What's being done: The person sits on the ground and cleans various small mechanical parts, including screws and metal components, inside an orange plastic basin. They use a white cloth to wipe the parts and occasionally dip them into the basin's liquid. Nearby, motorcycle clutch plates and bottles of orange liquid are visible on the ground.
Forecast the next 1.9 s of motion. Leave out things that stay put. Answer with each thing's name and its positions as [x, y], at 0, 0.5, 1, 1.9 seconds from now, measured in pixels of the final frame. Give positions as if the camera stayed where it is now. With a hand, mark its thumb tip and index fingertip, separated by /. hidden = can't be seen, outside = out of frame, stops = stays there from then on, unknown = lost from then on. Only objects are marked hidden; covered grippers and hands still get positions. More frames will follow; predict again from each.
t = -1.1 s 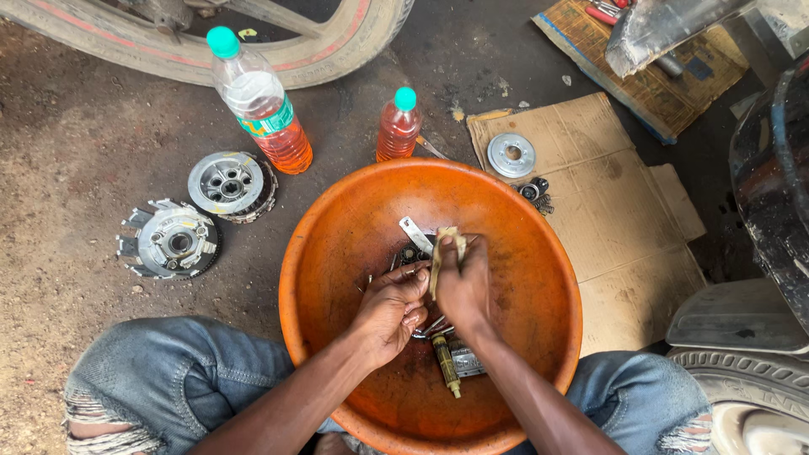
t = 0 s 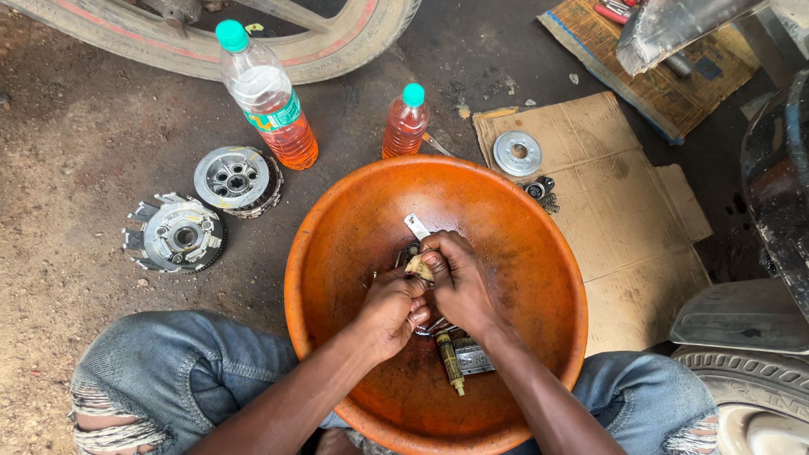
stained yellowish-white cloth: [420, 268] [441, 256] [428, 264] [430, 248]
left hand: [425, 278]/[426, 275] [418, 262]/[422, 266] [421, 273]/[423, 266] [425, 262]/[431, 267]
right hand: [432, 261]/[421, 253] [446, 243]/[442, 247] [436, 255]/[428, 255] [447, 243]/[438, 244]

